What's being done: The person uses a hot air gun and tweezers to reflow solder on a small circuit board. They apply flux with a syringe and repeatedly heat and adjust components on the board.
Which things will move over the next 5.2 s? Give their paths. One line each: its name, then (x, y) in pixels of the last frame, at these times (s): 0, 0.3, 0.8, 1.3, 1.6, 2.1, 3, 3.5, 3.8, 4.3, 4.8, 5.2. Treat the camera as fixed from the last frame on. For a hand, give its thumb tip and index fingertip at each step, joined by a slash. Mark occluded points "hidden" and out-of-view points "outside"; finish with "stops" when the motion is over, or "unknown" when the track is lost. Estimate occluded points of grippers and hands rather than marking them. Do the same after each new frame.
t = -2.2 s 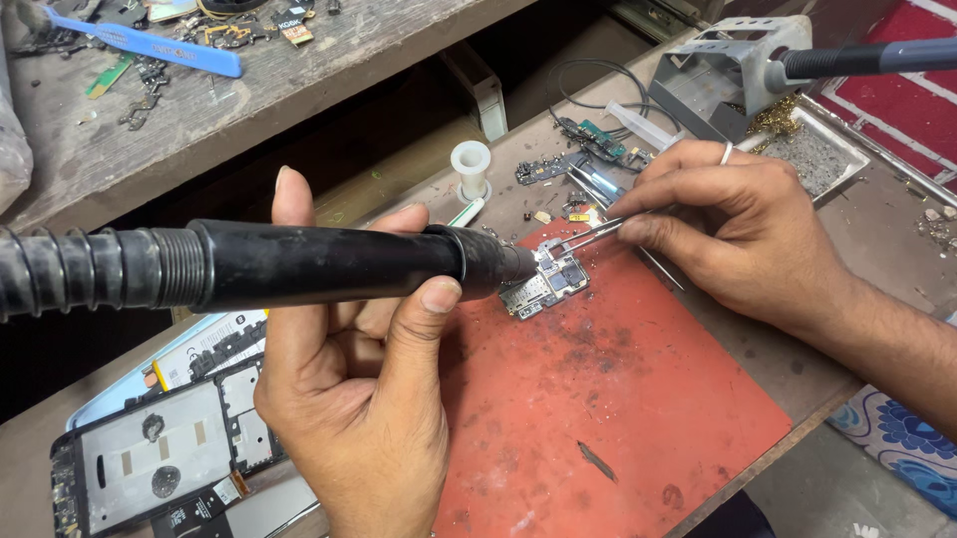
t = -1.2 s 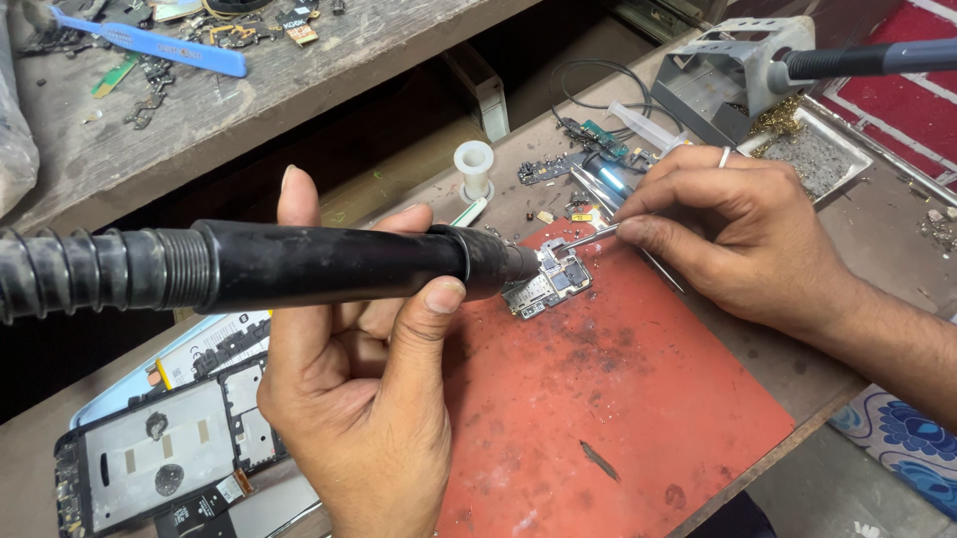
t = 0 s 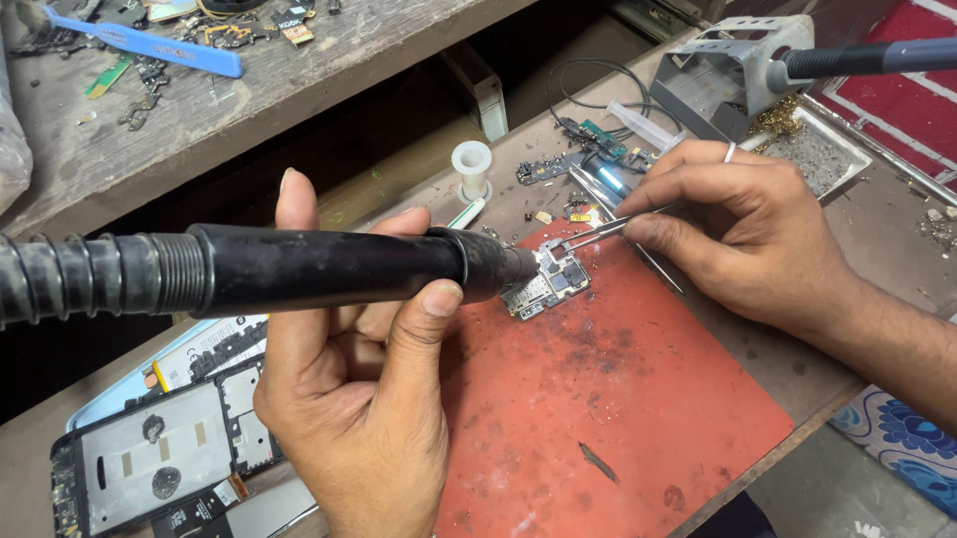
curved metal tweezers: (610, 227) (617, 226) (654, 190) (672, 287) stops
translucent flux syringe: (658, 136) (658, 136) (658, 136) (658, 136) (658, 136) (691, 149) (651, 91) (640, 128) (636, 133) (636, 136) (635, 138) (659, 116)
right hand: (633, 233)/(625, 215) (636, 233)/(625, 211) (671, 186)/(673, 168) (690, 299)/(696, 280) (689, 281)/(681, 253) (712, 157)/(726, 108) (632, 136)/outside (608, 172)/outside (609, 176)/outside (609, 181)/outside (606, 178)/outside (634, 164)/outside

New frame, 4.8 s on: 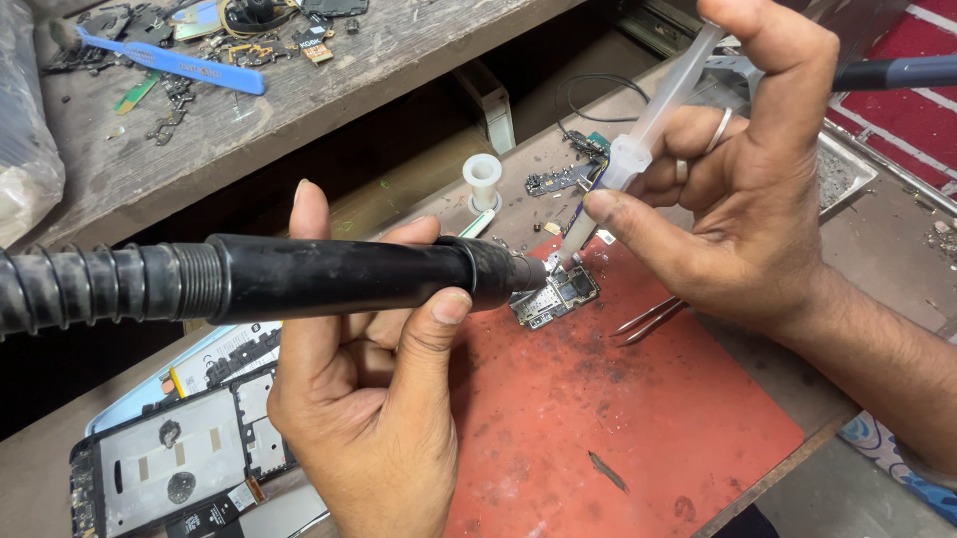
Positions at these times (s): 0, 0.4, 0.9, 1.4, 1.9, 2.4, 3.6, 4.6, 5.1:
black hot air gun: (336, 276) (335, 276) (329, 277) (332, 274) (312, 278) (311, 274) (318, 274) stops
curved metal tweezers: (664, 309) (664, 309) (664, 309) (664, 309) (682, 294) (621, 216) (603, 234) (595, 241) (596, 242)
translucent flux syringe: (630, 154) (653, 132) (717, 28) (683, 149) (646, 130) stops
left hand: (451, 290)/(310, 201) (449, 288)/(310, 201) (446, 291)/(301, 201) (450, 291)/(306, 202) (446, 295)/(291, 201) (439, 291)/(292, 200) (439, 292)/(300, 201) stops
right hand: (608, 188)/(710, 11) (635, 174)/outside (689, 105)/(706, 39) (691, 171)/(689, 139) (684, 321)/(670, 297) (637, 232)/(611, 208) (645, 207)/(632, 231) (636, 230)/(612, 243) (631, 233)/(612, 245)

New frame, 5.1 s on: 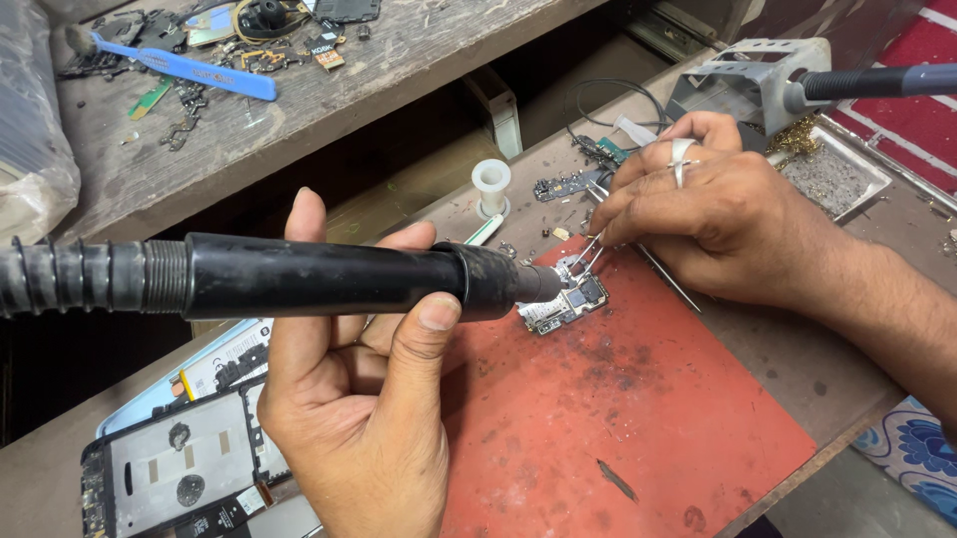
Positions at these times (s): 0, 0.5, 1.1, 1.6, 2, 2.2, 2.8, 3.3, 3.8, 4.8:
black hot air gun: (323, 279) (322, 279) (329, 278) (329, 278) (324, 280) (322, 280) (324, 281) (316, 287) (299, 289) (304, 288)
curved metal tweezers: (595, 247) (596, 248) (599, 250) (599, 246) (600, 249) (601, 249) (602, 251) (623, 209) (653, 237) (644, 249)
right hand: (632, 237)/(613, 249) (635, 238)/(616, 251) (641, 239)/(624, 254) (642, 235)/(624, 247) (651, 239)/(625, 249) (652, 236)/(626, 249) (640, 250)/(627, 253) (639, 223)/(625, 202) (641, 251)/(634, 242) (631, 260)/(624, 255)

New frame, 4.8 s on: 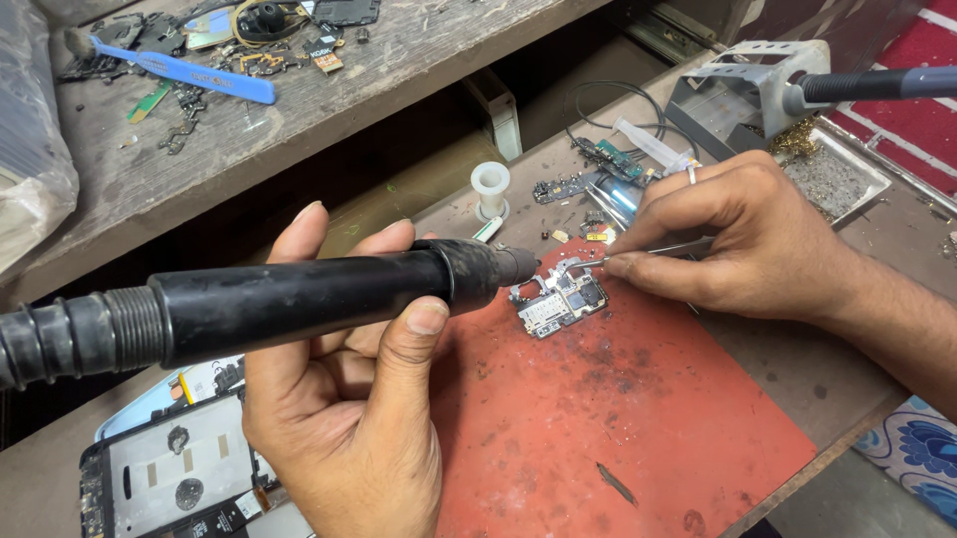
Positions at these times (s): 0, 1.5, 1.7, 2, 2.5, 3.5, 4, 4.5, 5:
black hot air gun: (296, 297) (323, 290) (337, 292) (324, 294) (329, 292) stops
left hand: (436, 300)/(312, 218) (446, 306)/(332, 218) stops

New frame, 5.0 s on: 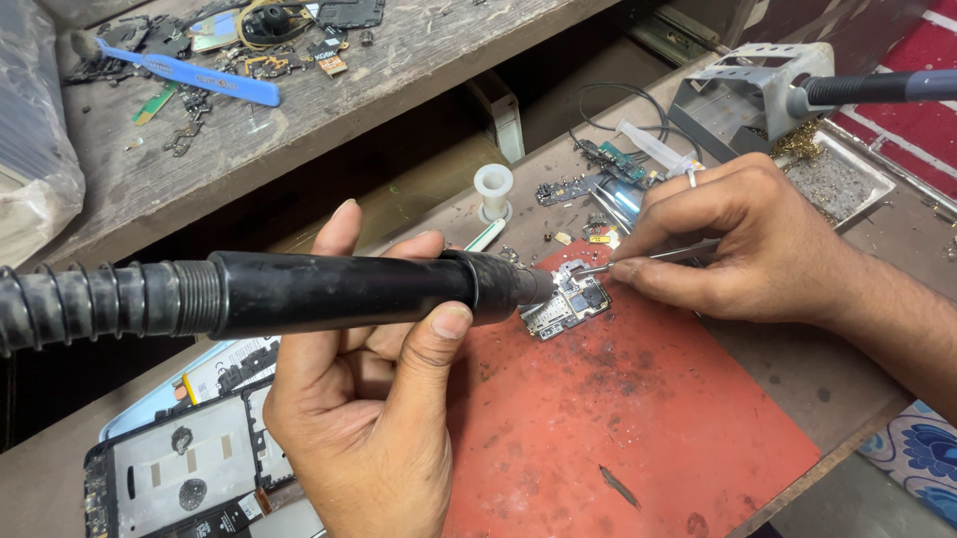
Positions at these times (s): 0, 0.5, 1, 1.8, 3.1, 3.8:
black hot air gun: (341, 291) (342, 291) (344, 293) (349, 294) (366, 297) (367, 296)
left hand: (457, 306)/(347, 216) (458, 308)/(346, 216) (460, 308)/(349, 218) (462, 309)/(353, 219) (473, 311)/(366, 221) (474, 313)/(368, 221)

